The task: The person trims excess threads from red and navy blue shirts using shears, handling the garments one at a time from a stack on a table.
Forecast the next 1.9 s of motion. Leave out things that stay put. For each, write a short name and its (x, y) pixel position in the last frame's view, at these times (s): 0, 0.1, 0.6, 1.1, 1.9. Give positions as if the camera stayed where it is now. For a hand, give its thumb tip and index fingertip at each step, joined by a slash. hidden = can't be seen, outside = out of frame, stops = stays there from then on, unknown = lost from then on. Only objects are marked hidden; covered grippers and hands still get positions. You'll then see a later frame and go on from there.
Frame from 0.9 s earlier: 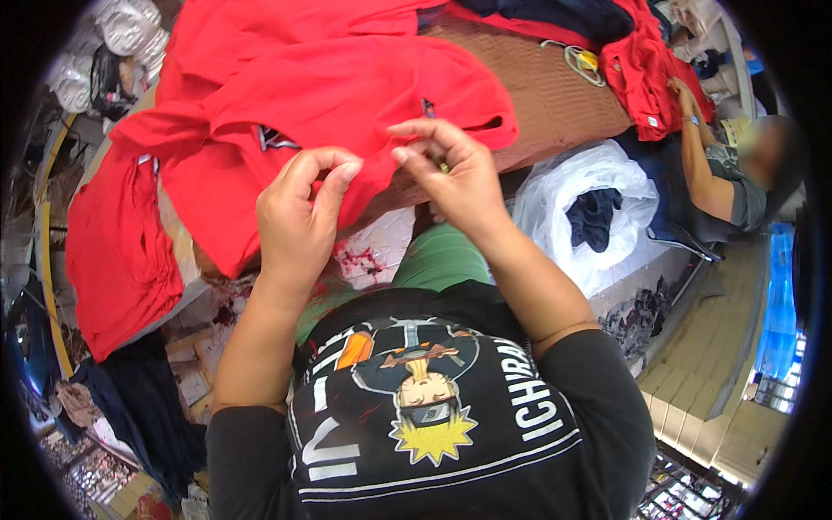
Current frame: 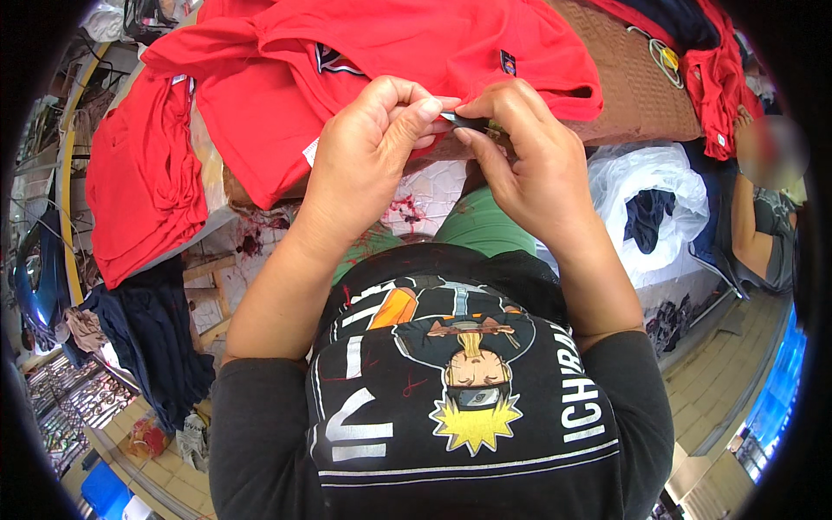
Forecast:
red shirt: (403, 58) (402, 59) (390, 49) (387, 47) (375, 42)
small black thread shears: (471, 123) (482, 121) (513, 109) (507, 119) (491, 114)
left hand: (430, 97)/(432, 109) (429, 97)/(429, 107) (408, 113)/(394, 62) (415, 92)/(417, 90) (412, 86)/(414, 83)
right hand: (467, 139)/(477, 111) (471, 134)/(479, 105) (475, 116)/(481, 89) (479, 127)/(479, 100) (473, 123)/(468, 96)

